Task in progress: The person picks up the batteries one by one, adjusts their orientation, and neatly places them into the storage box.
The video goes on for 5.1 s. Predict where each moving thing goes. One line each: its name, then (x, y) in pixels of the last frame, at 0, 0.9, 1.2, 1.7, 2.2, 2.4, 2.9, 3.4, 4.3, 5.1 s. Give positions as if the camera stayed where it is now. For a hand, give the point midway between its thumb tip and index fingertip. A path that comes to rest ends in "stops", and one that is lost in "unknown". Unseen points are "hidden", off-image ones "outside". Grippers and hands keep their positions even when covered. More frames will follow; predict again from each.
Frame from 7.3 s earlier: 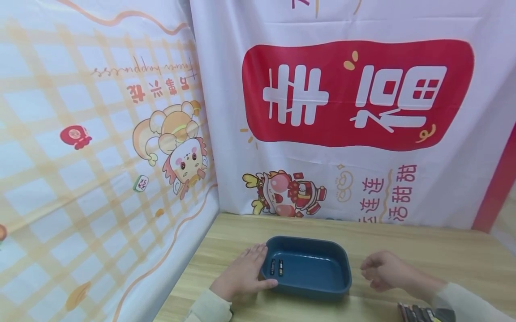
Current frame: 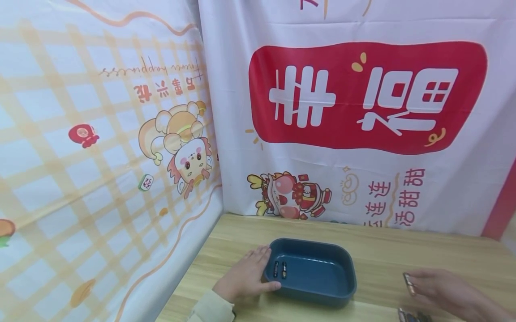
black and copper battery: hidden (369, 265) (358, 263) (336, 257) (319, 255) (314, 258) (305, 264) (296, 266) (290, 271) (283, 273)

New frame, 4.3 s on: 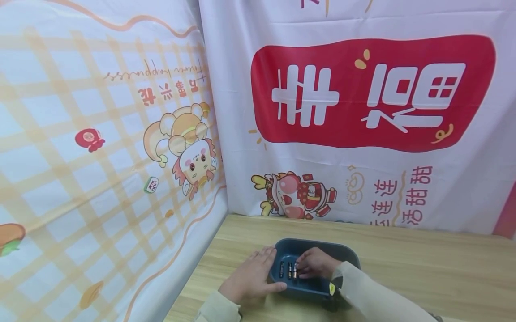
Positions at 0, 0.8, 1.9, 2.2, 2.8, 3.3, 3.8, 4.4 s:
right hand: (292, 264) (288, 265) (296, 256) (303, 252) (332, 245) (348, 247) (367, 253) (389, 263)

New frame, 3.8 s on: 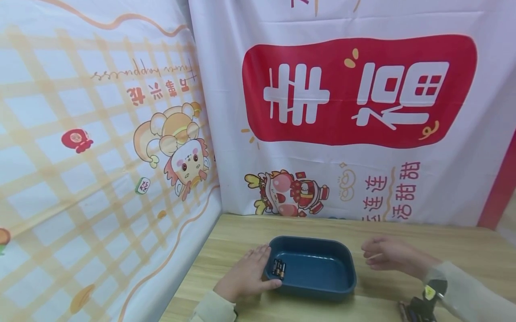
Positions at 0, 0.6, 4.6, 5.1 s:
right hand: (359, 248) (381, 257) unknown

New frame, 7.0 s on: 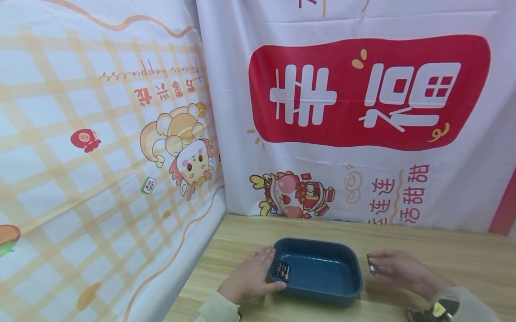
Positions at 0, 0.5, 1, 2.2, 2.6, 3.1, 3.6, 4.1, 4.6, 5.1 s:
black and silver battery: (371, 264) (358, 260) (346, 259) (318, 264) (310, 263) (302, 262) (299, 267) (296, 271) stops
right hand: (364, 259) (351, 256) (338, 254) (311, 258) (305, 258) (297, 256) (294, 261) (292, 265) stops

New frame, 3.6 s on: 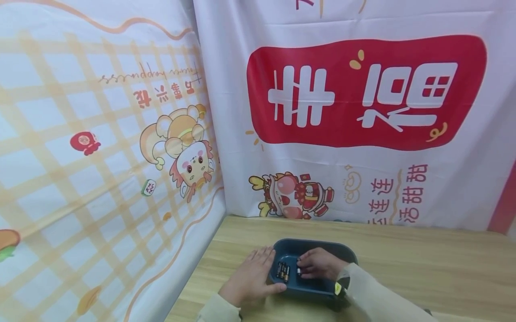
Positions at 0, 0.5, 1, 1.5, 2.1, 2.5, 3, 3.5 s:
right hand: (294, 261) (292, 265) (289, 266) (290, 265) (292, 264) (300, 265) (314, 264) (340, 261)

